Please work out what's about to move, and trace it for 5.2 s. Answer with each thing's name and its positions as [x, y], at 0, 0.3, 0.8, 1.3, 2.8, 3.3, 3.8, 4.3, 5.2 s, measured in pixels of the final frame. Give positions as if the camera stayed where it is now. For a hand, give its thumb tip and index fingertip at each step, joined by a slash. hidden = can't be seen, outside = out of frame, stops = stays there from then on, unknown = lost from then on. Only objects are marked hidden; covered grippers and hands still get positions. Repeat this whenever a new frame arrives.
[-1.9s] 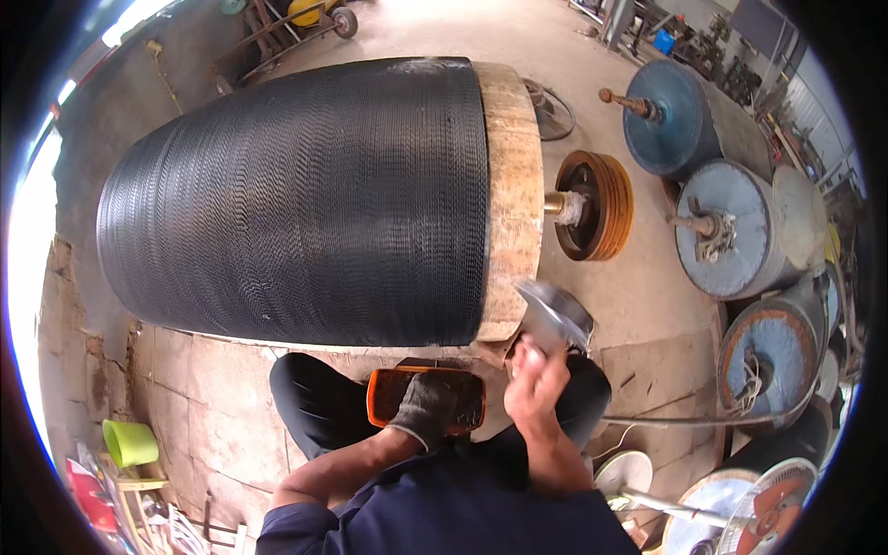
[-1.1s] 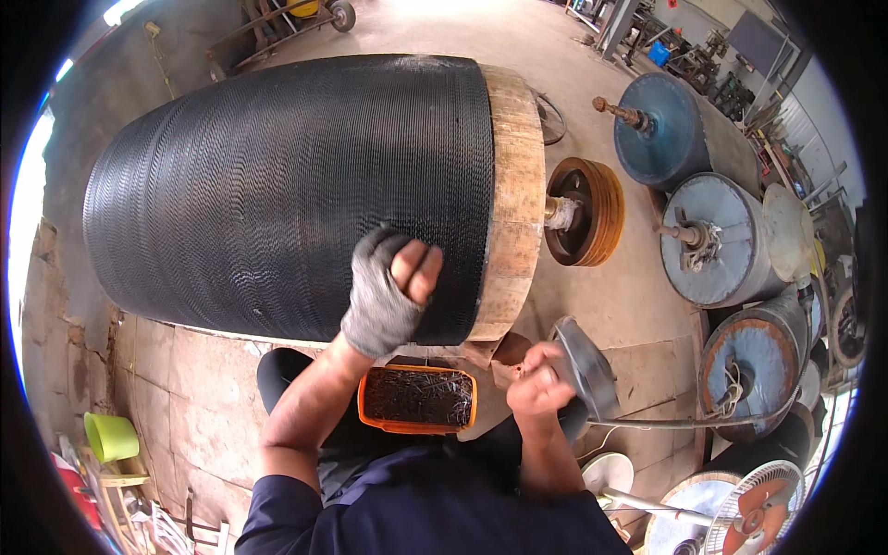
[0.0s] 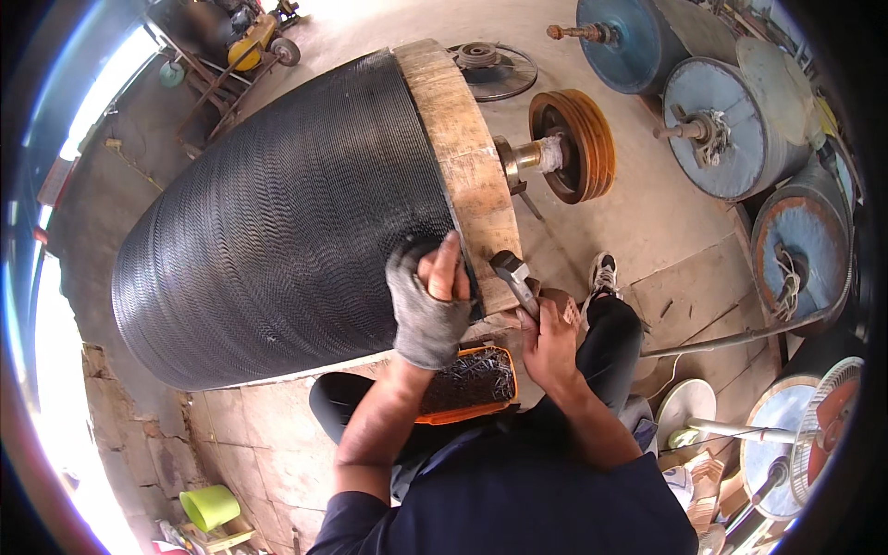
steel hammer: [516, 280] [519, 275] [522, 257] [534, 256] [578, 284] [520, 245] [530, 269] [519, 271] [541, 268]
left hand: [446, 267]/[444, 227] [455, 265]/[444, 217] [465, 247]/[436, 197] [496, 378]/[489, 368] [420, 292]/[417, 271] [388, 243]/[391, 212] [430, 261]/[435, 233] [464, 269]/[457, 226] [493, 387]/[484, 378]
right hand: [524, 313]/[536, 299] [524, 313]/[535, 299] [521, 293]/[534, 285] [532, 294]/[536, 282] [543, 307]/[544, 306] [523, 287]/[533, 286] [529, 305]/[542, 293] [525, 308]/[536, 302] [533, 298]/[539, 290]

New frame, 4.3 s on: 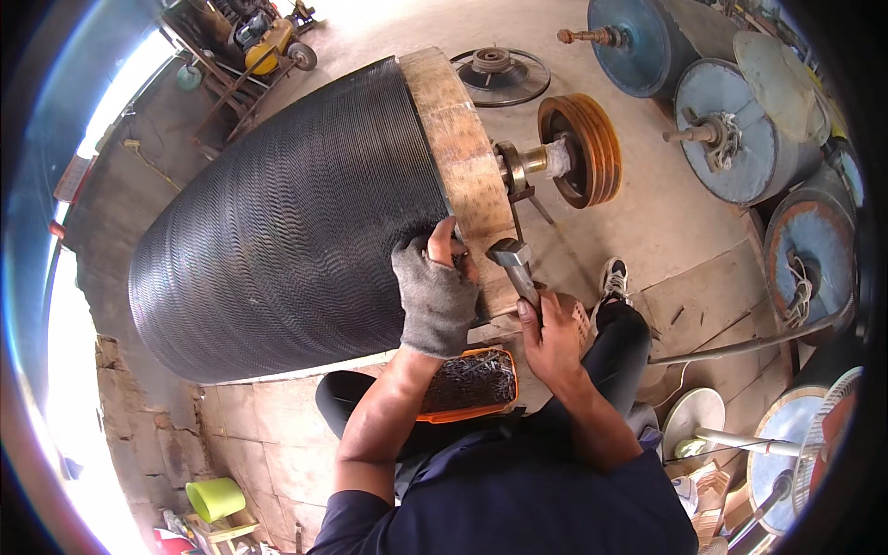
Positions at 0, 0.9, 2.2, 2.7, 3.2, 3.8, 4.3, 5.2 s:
steel hammer: [516, 268] [538, 264] [547, 276] [559, 278] [538, 257] [520, 274] [508, 260] [573, 282]
left hand: [458, 264]/[449, 219] [491, 387]/[483, 377] [401, 241]/[406, 210] [401, 229]/[403, 201] [391, 218]/[396, 187] [455, 272]/[458, 239] [463, 255]/[459, 208] [500, 383]/[492, 368]

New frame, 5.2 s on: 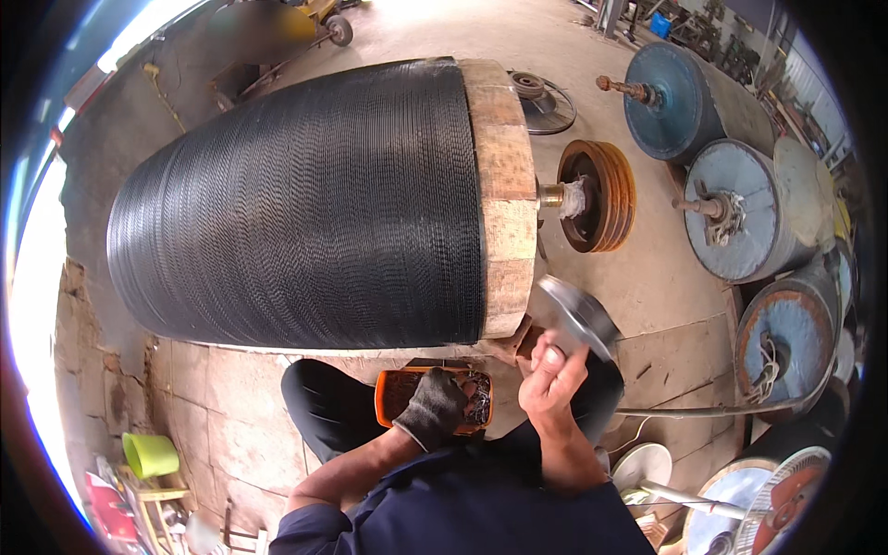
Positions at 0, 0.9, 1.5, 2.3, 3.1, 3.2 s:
steel hammer: [573, 323] [523, 285] [582, 330] [475, 375] [432, 404] [433, 411]
left hand: [472, 404]/[468, 388] [470, 408]/[461, 396] [475, 424]/[462, 400] [425, 401]/[424, 390] [413, 432]/[419, 427] [421, 435]/[426, 431]
right hand: [536, 338]/[541, 327] [519, 328]/[529, 330] [539, 339]/[541, 339] [491, 399]/[506, 381] [469, 416]/[485, 402] [473, 418]/[490, 405]

